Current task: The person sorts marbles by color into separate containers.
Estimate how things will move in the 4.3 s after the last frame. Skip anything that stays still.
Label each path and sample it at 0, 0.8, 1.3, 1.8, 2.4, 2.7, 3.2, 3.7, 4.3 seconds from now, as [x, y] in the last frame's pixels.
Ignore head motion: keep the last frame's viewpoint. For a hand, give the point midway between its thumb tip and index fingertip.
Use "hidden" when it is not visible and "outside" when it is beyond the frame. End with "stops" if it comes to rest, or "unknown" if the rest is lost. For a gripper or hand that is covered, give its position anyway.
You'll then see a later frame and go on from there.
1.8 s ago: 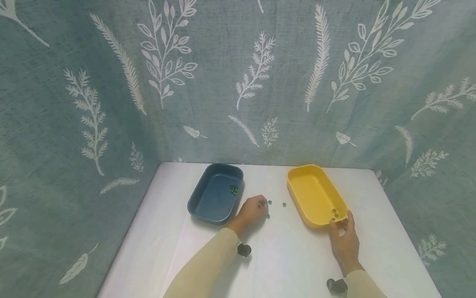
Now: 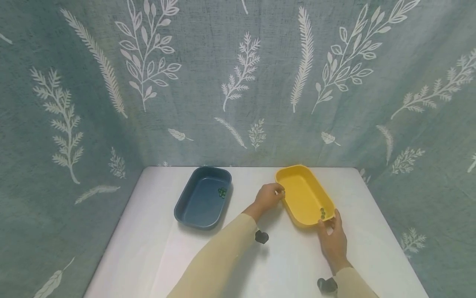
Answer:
blue-green glass marble: [277, 192] [279, 189] [296, 203] stops
left hand: [278, 191] [277, 191] [275, 191] [256, 198] [254, 213] [252, 218] [252, 217] [255, 214] [259, 211]

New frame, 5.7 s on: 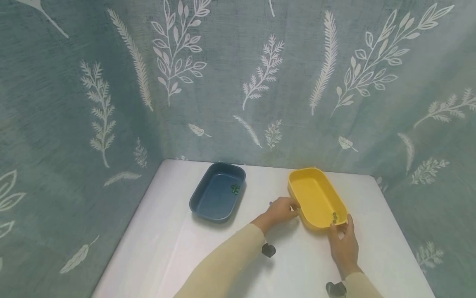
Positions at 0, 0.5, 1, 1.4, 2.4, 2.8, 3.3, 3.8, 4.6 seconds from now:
blue-green glass marble: [292, 209] [291, 207] [299, 203] [322, 184] stops
left hand: [292, 209] [294, 210] [297, 208] [298, 209] [278, 203] [270, 202] [265, 202] stops

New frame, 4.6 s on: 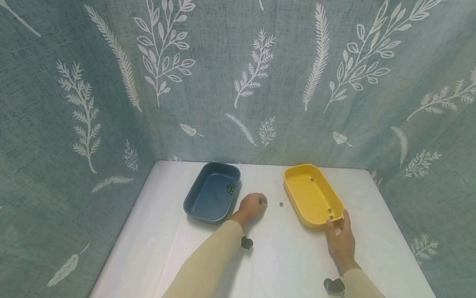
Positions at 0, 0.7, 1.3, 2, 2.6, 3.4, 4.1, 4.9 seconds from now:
blue glass marble: [262, 201] [261, 201] [263, 199] [269, 201] [277, 203] [287, 206] [295, 209] [300, 177]
left hand: [260, 203] [260, 202] [263, 200] [270, 200] [278, 202] [289, 205] [295, 209] [297, 211]

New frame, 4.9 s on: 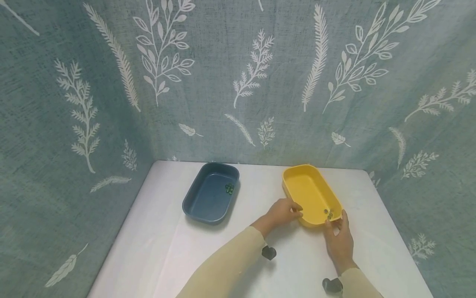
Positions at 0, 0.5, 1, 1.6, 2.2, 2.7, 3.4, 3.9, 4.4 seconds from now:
left hand: [295, 211] [284, 205] [271, 204] stops

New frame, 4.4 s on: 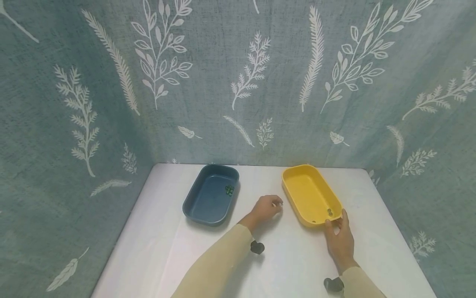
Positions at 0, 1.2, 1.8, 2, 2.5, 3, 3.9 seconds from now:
blue-green glass marble: [274, 204] [285, 203] [290, 207] [292, 208] [296, 210] [309, 219] hidden
left hand: [275, 205] [286, 204] [290, 207] [293, 208] [297, 212] [298, 216] [278, 213]

